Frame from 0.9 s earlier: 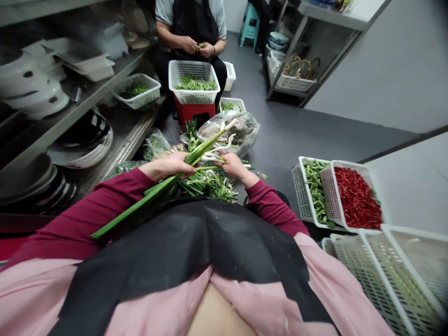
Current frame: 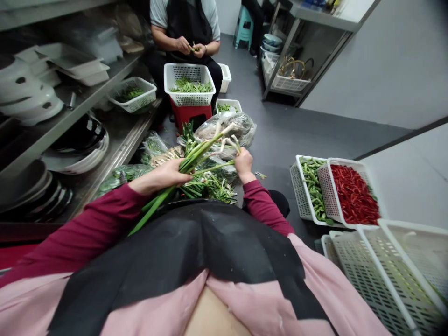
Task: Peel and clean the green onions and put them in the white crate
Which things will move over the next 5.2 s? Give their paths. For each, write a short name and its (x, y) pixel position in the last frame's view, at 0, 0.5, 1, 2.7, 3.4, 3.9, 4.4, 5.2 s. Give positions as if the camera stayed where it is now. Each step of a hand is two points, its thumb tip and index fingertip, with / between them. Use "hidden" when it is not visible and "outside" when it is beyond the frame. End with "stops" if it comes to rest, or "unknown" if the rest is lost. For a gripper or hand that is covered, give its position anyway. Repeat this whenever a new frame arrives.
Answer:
bunch of trimmed green onions: (186, 166) (159, 175) (161, 169) (185, 171) (198, 169) (192, 174) (150, 167) (183, 163)
bunch of peeled green onions: (239, 154) (237, 159) (235, 163) (242, 156) (223, 167) (224, 168) (248, 172) (229, 167)
left hand: (193, 180)/(193, 174) (161, 193)/(162, 185) (167, 184)/(165, 177) (198, 167)/(202, 166) (208, 179)/(203, 174) (205, 181)/(201, 177) (169, 176)/(159, 174) (194, 173)/(193, 167)

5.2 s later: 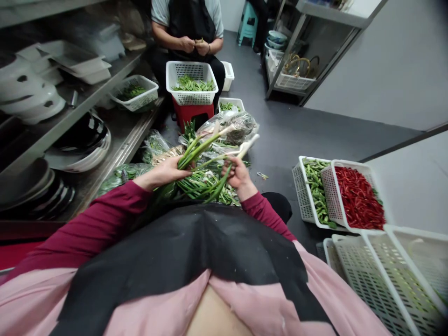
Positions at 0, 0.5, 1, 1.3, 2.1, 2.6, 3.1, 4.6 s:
bunch of trimmed green onions: (183, 163) (145, 155) (166, 162) (177, 166) (158, 159) (191, 166) (193, 175) (192, 167)
bunch of peeled green onions: (231, 168) (249, 172) (239, 168) (242, 159) (237, 169) (238, 163) (221, 167) (229, 170)
left hand: (195, 175)/(194, 168) (162, 168)/(161, 162) unknown
right hand: (227, 157)/(232, 164) (242, 163)/(246, 167) (233, 150)/(234, 156) (236, 148)/(234, 157) (231, 166)/(231, 169) (240, 147)/(236, 156) (206, 163)/(210, 167) (216, 164)/(220, 167)

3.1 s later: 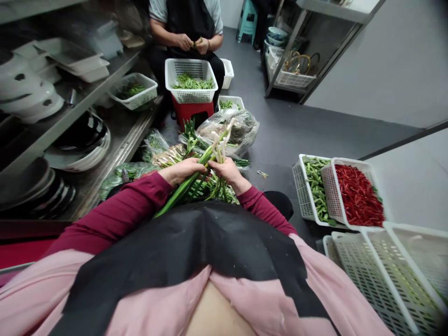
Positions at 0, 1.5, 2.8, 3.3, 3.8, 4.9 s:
bunch of trimmed green onions: (193, 174) (192, 166) (199, 169) (184, 172) (175, 160) (157, 166)
bunch of peeled green onions: (221, 166) (229, 169) (221, 172) (229, 171) (234, 170) (242, 174)
left hand: (207, 172)/(211, 167) (201, 173)/(196, 175) (212, 171)/(209, 176) (199, 179)/(195, 184) (183, 171)/(179, 170) (175, 171)/(175, 170)
right hand: (206, 162)/(210, 166) (216, 163)/(220, 166) (213, 168)/(211, 166) unknown

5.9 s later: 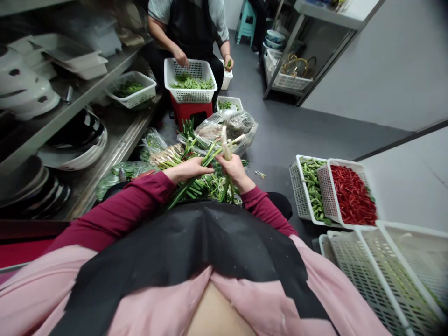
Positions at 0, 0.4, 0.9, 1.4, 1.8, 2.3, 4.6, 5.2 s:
bunch of trimmed green onions: (196, 174) (195, 174) (181, 164) (134, 154) (179, 168) (191, 174) (184, 169) (195, 172)
bunch of peeled green onions: (228, 166) (225, 168) (231, 171) (254, 174) (234, 172) (219, 172) (235, 170) (231, 173)
left hand: (216, 173)/(213, 171) (211, 167)/(209, 169) (191, 166)/(186, 169) (144, 161)/(144, 163) (188, 163)/(195, 158) (204, 168)/(213, 162) (183, 173)/(181, 175) (194, 175)/(189, 179)
right hand: (215, 157)/(218, 161) (215, 164)/(221, 168) (224, 168)/(227, 170) (248, 162)/(250, 165) (225, 169)/(226, 171) (208, 163)/(212, 163) (223, 161)/(226, 164) (221, 167)/(224, 164)

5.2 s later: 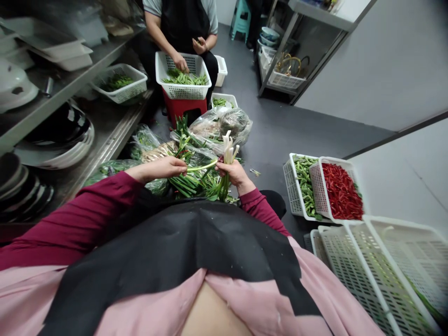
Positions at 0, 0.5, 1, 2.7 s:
bunch of trimmed green onions: (189, 169) (200, 181) (186, 176) (192, 171)
left hand: (189, 172)/(184, 176) (207, 180)/(200, 187) (188, 177)/(181, 185) (195, 175)/(191, 182)
right hand: (217, 164)/(220, 162) (221, 160)/(221, 159) (219, 169)/(224, 170) (216, 166)/(216, 166)

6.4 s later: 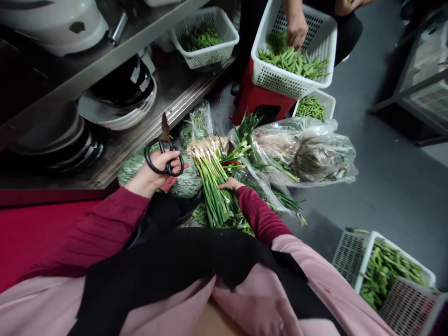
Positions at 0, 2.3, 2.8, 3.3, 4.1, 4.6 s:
black-handled scissors: (165, 149) (266, 272) (248, 289) (247, 297) (227, 289) (232, 279)
bunch of green onions with roots: hidden (328, 297) outside outside outside outside
left hand: (182, 154)/(171, 157) (282, 258)/(273, 246) (237, 273)/(248, 263) (237, 282)/(249, 266) (229, 278)/(224, 271) (219, 272)/(221, 263)

